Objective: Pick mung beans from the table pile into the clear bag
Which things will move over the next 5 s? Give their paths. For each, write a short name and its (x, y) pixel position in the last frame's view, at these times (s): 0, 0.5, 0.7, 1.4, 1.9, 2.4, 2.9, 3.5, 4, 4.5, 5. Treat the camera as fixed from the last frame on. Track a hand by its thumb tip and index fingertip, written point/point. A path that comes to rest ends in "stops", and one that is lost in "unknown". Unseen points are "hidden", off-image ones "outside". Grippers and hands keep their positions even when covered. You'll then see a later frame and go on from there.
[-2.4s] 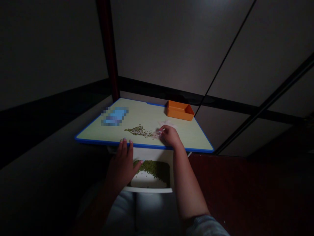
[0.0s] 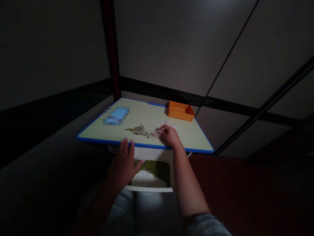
small clear plastic bag: (156, 133) (154, 133) (155, 134) (152, 134) (152, 134) (155, 133) (151, 134) (151, 135) (151, 135) (151, 134) (148, 135)
right hand: (162, 133)/(159, 131) (159, 133)/(156, 131) (159, 133)/(156, 131) (157, 132)/(154, 131) (156, 132)/(153, 131) (159, 132)/(156, 130) (157, 132)/(154, 130) (156, 133)/(154, 132) (156, 133)/(154, 131) (155, 133)/(153, 131) (152, 133)/(150, 131)

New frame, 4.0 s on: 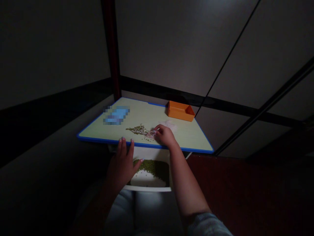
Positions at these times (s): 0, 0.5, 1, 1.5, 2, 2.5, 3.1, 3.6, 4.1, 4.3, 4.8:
small clear plastic bag: (151, 134) (151, 134) (148, 135) (147, 137) (148, 138) (158, 131) (157, 132) (156, 133) (155, 134) (156, 134) (157, 136)
right hand: (156, 133)/(154, 131) (155, 133)/(153, 131) (152, 132)/(150, 131) (151, 135)/(149, 133) (152, 137)/(149, 135) (164, 130)/(162, 128) (162, 131)/(160, 129) (161, 132)/(159, 130) (160, 133)/(158, 131) (161, 134)/(159, 132) (161, 135)/(160, 134)

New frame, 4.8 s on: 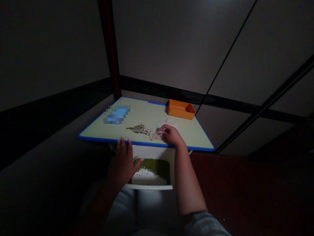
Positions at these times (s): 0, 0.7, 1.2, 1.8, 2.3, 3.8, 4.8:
small clear plastic bag: (158, 134) (157, 135) (156, 135) (156, 135) (156, 133) (154, 134) (150, 136)
right hand: (161, 133)/(160, 132) (161, 134)/(160, 133) (160, 134)/(158, 133) (160, 134)/(159, 133) (162, 133)/(159, 131) (160, 132)/(158, 131) (154, 134)/(152, 133)

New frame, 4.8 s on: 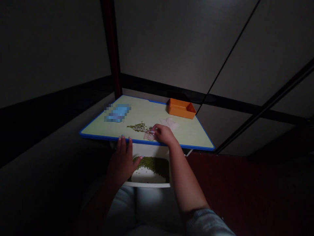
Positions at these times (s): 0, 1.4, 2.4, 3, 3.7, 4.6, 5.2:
small clear plastic bag: (150, 135) (156, 129) (155, 133) (163, 127) (162, 126) (160, 129) (159, 131)
right hand: (154, 132)/(152, 131) (160, 127)/(159, 125) (159, 133)/(158, 131) (166, 129)/(167, 129) (166, 126)/(166, 126) (163, 129)/(164, 129) (160, 132)/(162, 131)

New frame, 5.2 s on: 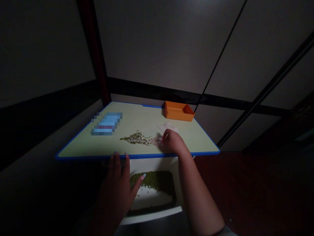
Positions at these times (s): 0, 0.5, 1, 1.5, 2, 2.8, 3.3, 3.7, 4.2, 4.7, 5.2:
small clear plastic bag: (158, 140) (157, 141) (154, 142) (153, 141) (154, 140) (161, 135) (160, 136) (162, 130) (165, 126) (169, 130) (169, 130)
right hand: (161, 141)/(163, 139) (161, 141)/(163, 140) (161, 141)/(163, 141) (163, 140)/(163, 139) (161, 143)/(162, 141) (166, 136)/(167, 136) (163, 136)/(165, 136) (167, 131)/(167, 131) (169, 128)/(170, 128) (189, 127)/(186, 126) (177, 129)/(178, 123)

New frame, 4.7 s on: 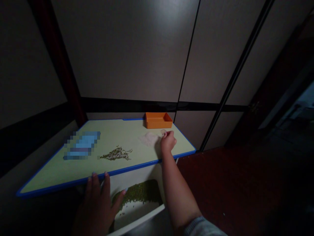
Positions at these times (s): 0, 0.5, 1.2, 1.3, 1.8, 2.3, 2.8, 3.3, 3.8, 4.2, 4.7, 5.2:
right hand: (167, 134)/(166, 133) (159, 137)/(159, 132) (170, 135)/(168, 128) (169, 134)/(167, 128) (127, 154)/(121, 153) (130, 155)/(122, 156) (136, 149)/(130, 150) (137, 148)/(132, 147) (134, 150)/(128, 150) (135, 149)/(130, 148) (132, 150)/(128, 151) (132, 149)/(131, 150)

